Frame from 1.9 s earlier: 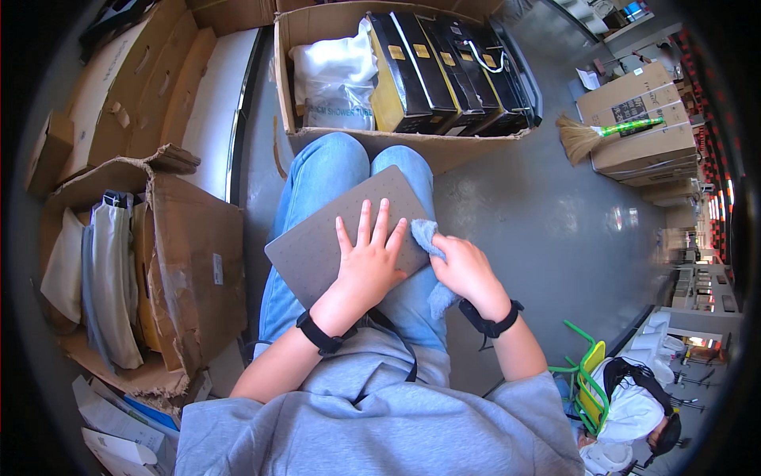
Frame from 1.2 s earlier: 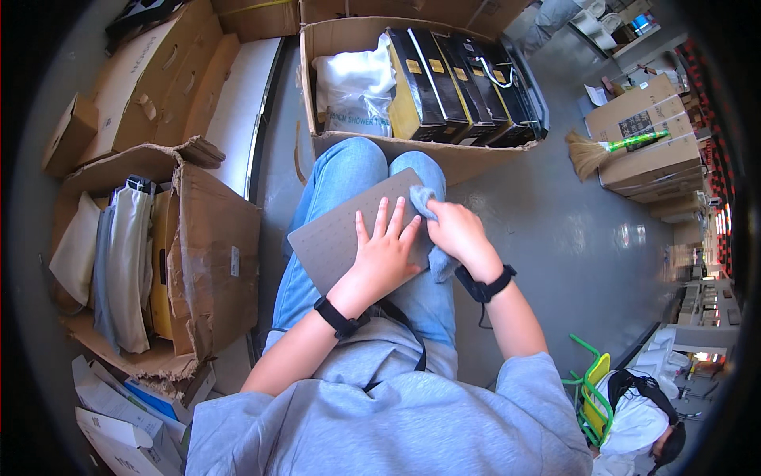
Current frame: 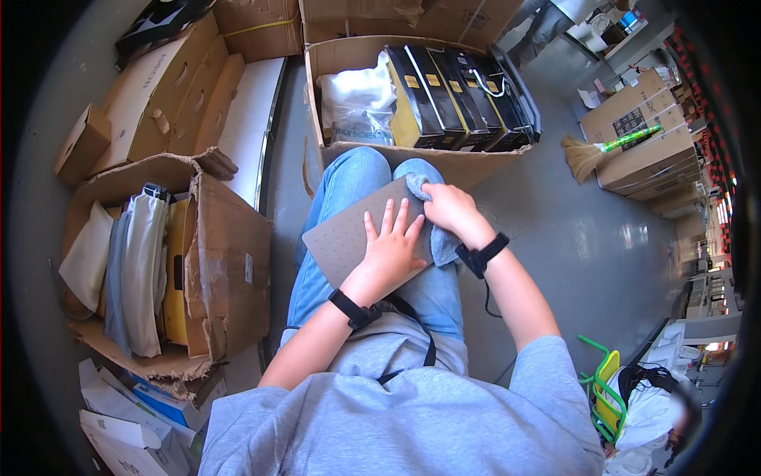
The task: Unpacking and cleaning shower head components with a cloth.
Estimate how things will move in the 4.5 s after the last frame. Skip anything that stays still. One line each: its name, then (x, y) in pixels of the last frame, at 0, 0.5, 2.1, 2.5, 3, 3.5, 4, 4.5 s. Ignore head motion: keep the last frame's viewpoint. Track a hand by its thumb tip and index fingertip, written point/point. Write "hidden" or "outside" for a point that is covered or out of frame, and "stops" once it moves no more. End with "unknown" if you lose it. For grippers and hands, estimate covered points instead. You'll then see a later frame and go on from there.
gray rectangular shower head: hidden hidden (379, 254) (376, 236) (383, 244) stops
light blue cleaning cloth: (433, 217) (465, 277) (520, 308) (545, 265) (442, 252) (438, 232) (431, 223) (437, 234)
right hand: (431, 205)/(423, 193) (471, 275)/(466, 269) (576, 319)/(563, 267) (597, 251)/(604, 235) (437, 264)/(440, 243) (444, 252)/(432, 222) (440, 242)/(426, 216) (446, 250)/(433, 226)

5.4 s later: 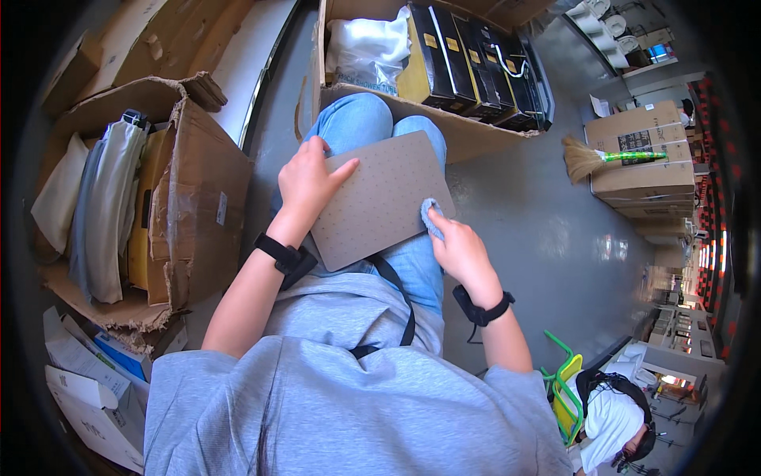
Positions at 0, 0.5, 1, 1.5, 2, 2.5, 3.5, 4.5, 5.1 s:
gray rectangular shower head: (377, 198) (371, 202) (375, 199) (377, 198) (375, 197) (396, 145) (376, 176) stops
light blue cleaning cloth: (432, 218) (404, 141) (418, 191) (414, 201) (392, 162) (497, 249) (432, 150) (452, 201) (418, 126)
left hand: (354, 163)/(323, 152) (354, 162)/(323, 151) (354, 162)/(323, 152) (348, 155)/(324, 152) (349, 161)/(325, 151) (370, 142)/(330, 128) (370, 209)/(359, 142) (389, 189)/(377, 124) (391, 187)/(377, 125)
right hand: (435, 232)/(429, 209) (409, 153)/(398, 134) (427, 212)/(418, 185) (415, 218)/(414, 193) (390, 177)/(394, 157) (521, 213)/(522, 201) (427, 159)/(430, 140) (450, 207)/(452, 191) (415, 137)/(410, 127)

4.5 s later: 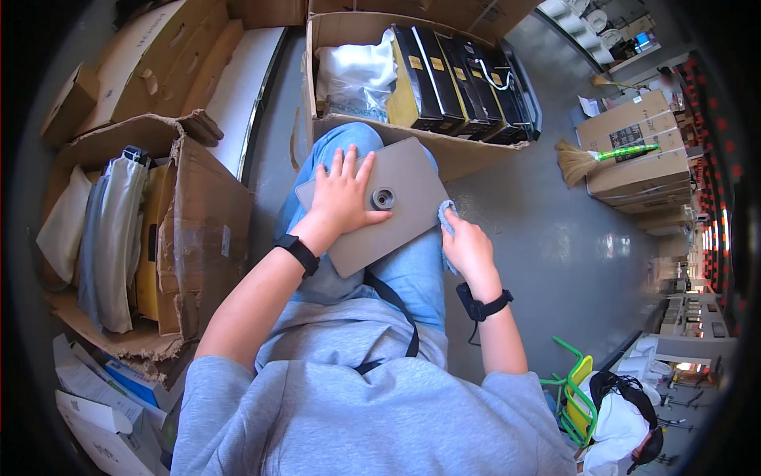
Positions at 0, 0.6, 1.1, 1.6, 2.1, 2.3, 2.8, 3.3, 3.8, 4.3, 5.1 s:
light blue cleaning cloth: (447, 221) (409, 151) (410, 151) (414, 156) (422, 163) (419, 154) (416, 200) (439, 209) (443, 214) (441, 211) (416, 203)
right hand: (445, 228)/(446, 211) (407, 162)/(402, 152) (413, 163)/(402, 148) (421, 171)/(409, 154) (426, 173)/(415, 159) (419, 164)/(418, 151) (407, 196)/(407, 202) (383, 207)/(387, 201) (379, 206)/(389, 209) (383, 206)/(380, 197) (391, 208)/(386, 200)

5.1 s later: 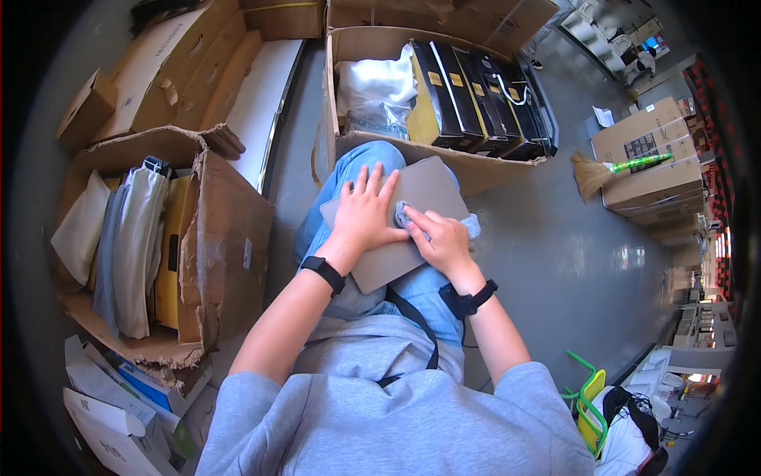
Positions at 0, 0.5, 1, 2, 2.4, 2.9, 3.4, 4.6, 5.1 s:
light blue cleaning cloth: (438, 221) (444, 232) (445, 221) (435, 237) (439, 229) (440, 203) (438, 223) (429, 205) (433, 186)
right hand: (413, 226)/(408, 218) (423, 233)/(424, 229) (411, 205)/(407, 201) (405, 234)/(393, 213) (407, 239)/(396, 227) (417, 227)/(436, 181) (416, 242)/(443, 194) (418, 219)/(424, 184) (420, 181)/(436, 152)

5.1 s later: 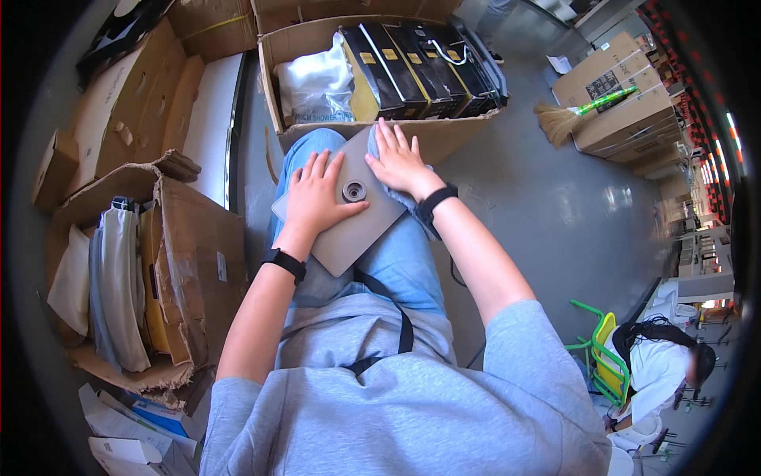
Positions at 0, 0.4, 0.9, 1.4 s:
right hand: (367, 159)/(379, 127) (368, 185)/(375, 148) (363, 146)/(379, 122) (370, 176)/(383, 144)

